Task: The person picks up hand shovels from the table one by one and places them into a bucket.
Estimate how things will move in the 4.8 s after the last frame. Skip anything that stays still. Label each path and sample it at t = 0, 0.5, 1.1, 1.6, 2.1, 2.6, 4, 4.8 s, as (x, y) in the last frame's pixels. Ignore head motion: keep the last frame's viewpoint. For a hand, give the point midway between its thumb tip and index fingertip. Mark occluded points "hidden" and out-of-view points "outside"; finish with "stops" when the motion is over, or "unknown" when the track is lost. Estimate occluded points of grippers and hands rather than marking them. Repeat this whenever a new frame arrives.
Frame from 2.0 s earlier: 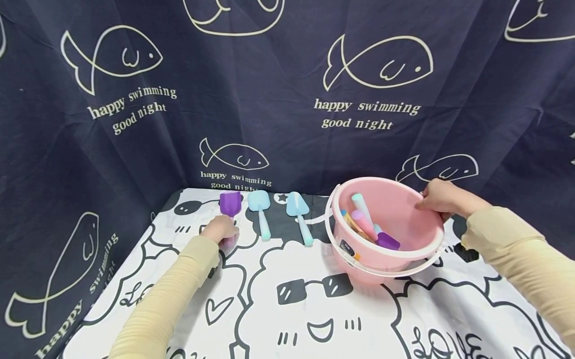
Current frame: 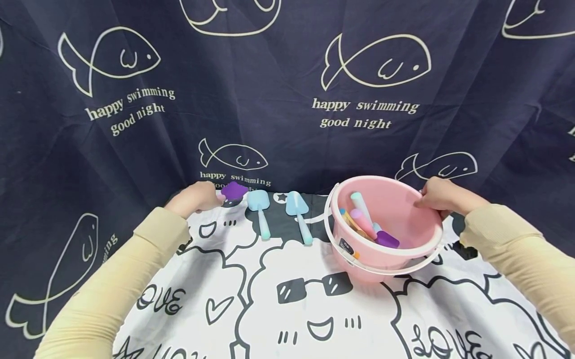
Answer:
purple shovel with pink handle: (226, 193) (232, 182) (254, 161) (297, 156) (331, 169) (355, 189) (375, 229) (378, 231)
left hand: (220, 204) (224, 191) (243, 173) (281, 166) (313, 176) (340, 190) (368, 220) (375, 223)

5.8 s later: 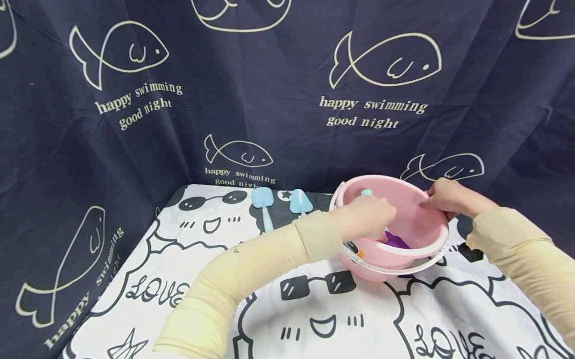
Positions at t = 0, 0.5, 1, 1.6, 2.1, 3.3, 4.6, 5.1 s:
left hand: (391, 233) (387, 232) (368, 205) (309, 174) (272, 178) (275, 224) (260, 209) (257, 202)

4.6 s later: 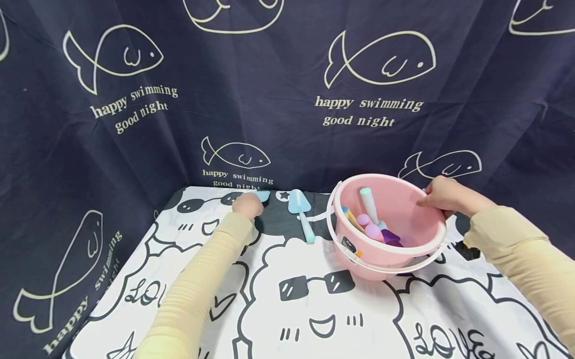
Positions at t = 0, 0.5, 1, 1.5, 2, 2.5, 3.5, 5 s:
light blue square shovel: (259, 198) (260, 200) (256, 185) (267, 169) (291, 160) (323, 163) (377, 208) (390, 226)
left hand: (258, 210) (255, 203) (250, 189) (263, 169) (286, 161) (316, 165) (371, 205) (388, 221)

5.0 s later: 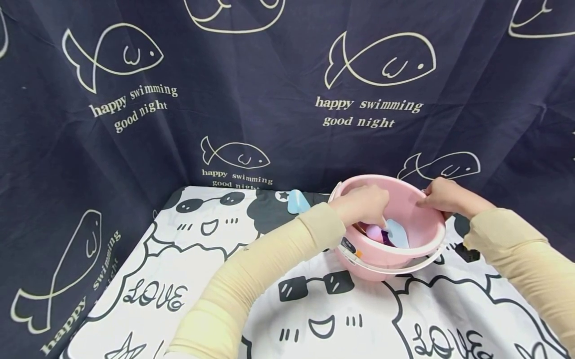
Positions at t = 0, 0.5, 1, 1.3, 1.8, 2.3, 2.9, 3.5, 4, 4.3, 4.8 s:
left hand: (388, 222) (385, 221) (383, 214) (378, 209) (361, 192) (320, 187) (302, 208) (312, 223) (312, 228) (310, 228) (302, 224)

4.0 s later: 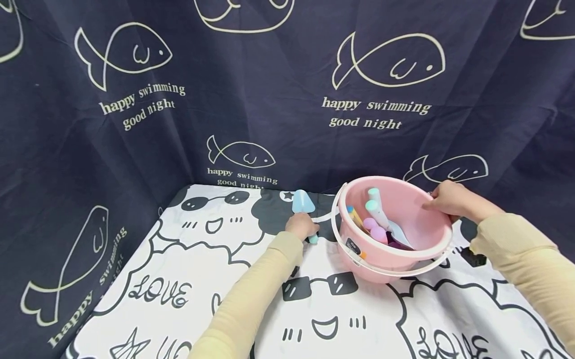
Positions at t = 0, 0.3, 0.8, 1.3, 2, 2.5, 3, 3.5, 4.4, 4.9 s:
light blue pointed shovel: (305, 209) (305, 210) (304, 209) (297, 206) (288, 191) (294, 178) (325, 174) (369, 181) (397, 223) (402, 236)
left hand: (316, 228) (314, 229) (307, 224) (292, 209) (282, 194) (286, 178) (313, 173) (352, 174) (401, 209) (405, 219)

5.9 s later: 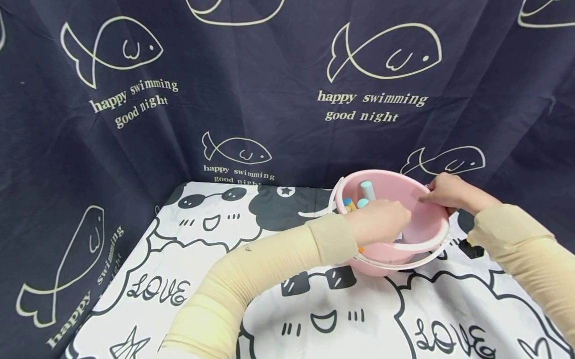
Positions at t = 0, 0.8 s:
right hand: (430, 204) (428, 187)

